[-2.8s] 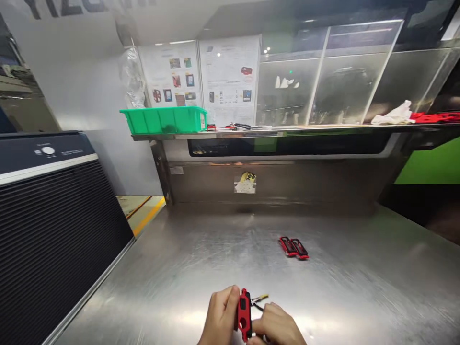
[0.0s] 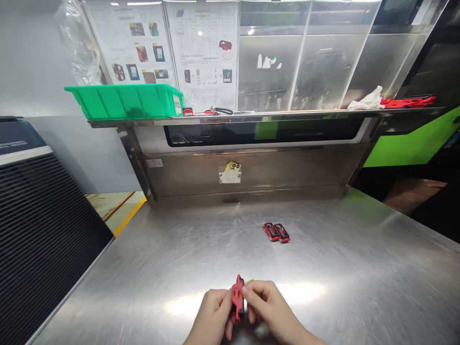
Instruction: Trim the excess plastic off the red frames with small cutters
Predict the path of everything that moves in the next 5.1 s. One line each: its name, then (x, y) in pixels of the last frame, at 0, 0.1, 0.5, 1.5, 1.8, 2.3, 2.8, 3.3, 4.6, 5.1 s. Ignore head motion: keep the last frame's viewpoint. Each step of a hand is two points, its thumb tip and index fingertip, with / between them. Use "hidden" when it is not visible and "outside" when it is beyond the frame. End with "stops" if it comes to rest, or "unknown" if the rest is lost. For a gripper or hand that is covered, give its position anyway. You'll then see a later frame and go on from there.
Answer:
small yellow-handled cutters: (243, 287) (243, 287) (243, 287) (243, 287) (243, 287) (243, 287) (243, 287) (243, 287) (243, 287) (247, 300)
red and black plastic frame: (238, 297) (236, 294) (236, 293) (234, 297) (230, 302) (234, 308) (235, 308) (232, 304) (222, 305) (226, 309)
left hand: (240, 287)/(236, 323) (239, 284)/(235, 320) (234, 285)/(225, 314) (230, 285)/(229, 312) (228, 279)/(226, 306) (232, 283)/(235, 311) (234, 285)/(234, 312) (231, 278)/(230, 303) (224, 271)/(233, 293) (230, 278)/(239, 307)
right hand: (240, 286)/(245, 314) (238, 293)/(239, 316) (240, 299)/(241, 314) (243, 281)/(242, 294) (240, 288)/(232, 278) (239, 291)/(230, 294) (239, 291)/(231, 292) (241, 294)/(239, 293) (244, 293)/(239, 290) (254, 310)/(246, 305)

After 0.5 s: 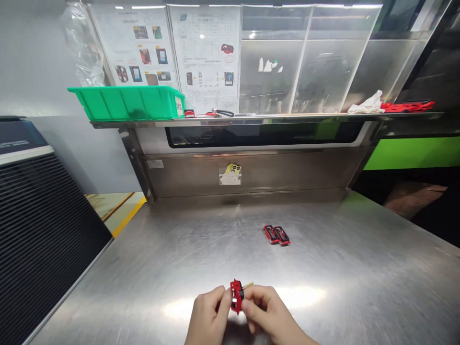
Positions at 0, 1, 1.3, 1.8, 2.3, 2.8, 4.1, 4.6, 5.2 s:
small yellow-handled cutters: (247, 287) (247, 287) (247, 287) (247, 287) (247, 287) (247, 287) (247, 287) (247, 303) (242, 287)
red and black plastic frame: (236, 296) (233, 300) (230, 305) (233, 312) (234, 312) (232, 308) (222, 308) (225, 312) (221, 305)
left hand: (233, 288)/(225, 317) (230, 288)/(229, 316) (228, 282)/(226, 309) (232, 285)/(235, 314) (234, 287)/(233, 315) (231, 280)/(229, 307) (223, 273)/(232, 296) (229, 281)/(238, 311) (225, 274)/(236, 308)
right hand: (240, 302)/(241, 318) (243, 284)/(241, 297) (240, 291)/(231, 281) (239, 294)/(230, 296) (239, 294)/(230, 295) (241, 297)/(239, 296) (244, 296)/(239, 293) (253, 314)/(245, 309) (242, 289)/(245, 284)

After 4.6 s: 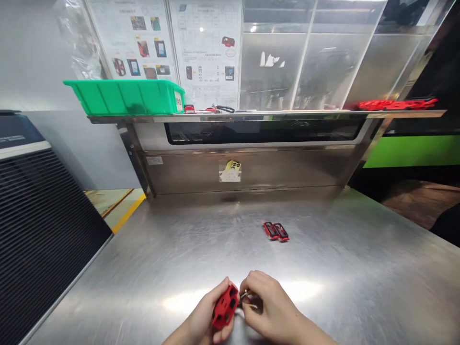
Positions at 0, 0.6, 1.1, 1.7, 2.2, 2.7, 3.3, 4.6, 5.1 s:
small yellow-handled cutters: (247, 298) (242, 283) (235, 306) (232, 311) (231, 311) (237, 294) (231, 310) (238, 295) (247, 276)
left hand: (229, 277)/(237, 305) (225, 270)/(236, 302) (224, 273)/(240, 318) (227, 274)/(235, 313) (228, 273)/(237, 304) (225, 274)/(236, 322) (227, 274)/(236, 315) (225, 273)/(238, 315) (222, 270)/(234, 317)
right hand: (252, 308)/(244, 303) (242, 285)/(244, 280) (233, 319)/(231, 309) (228, 321)/(228, 317) (226, 318)/(226, 321) (236, 298)/(235, 304) (230, 319)/(228, 316) (238, 302)/(236, 301) (247, 281)/(246, 275)

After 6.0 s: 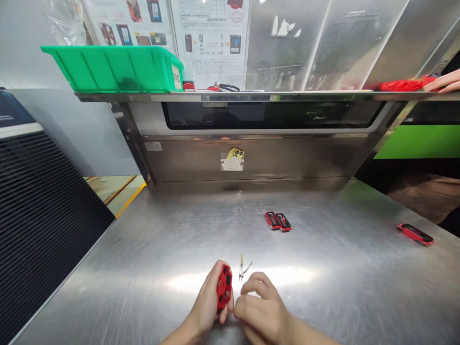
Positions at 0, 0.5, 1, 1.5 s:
right hand: (245, 314)/(230, 321) (239, 311)/(224, 303) (238, 309)/(231, 304) (244, 316)/(242, 323)

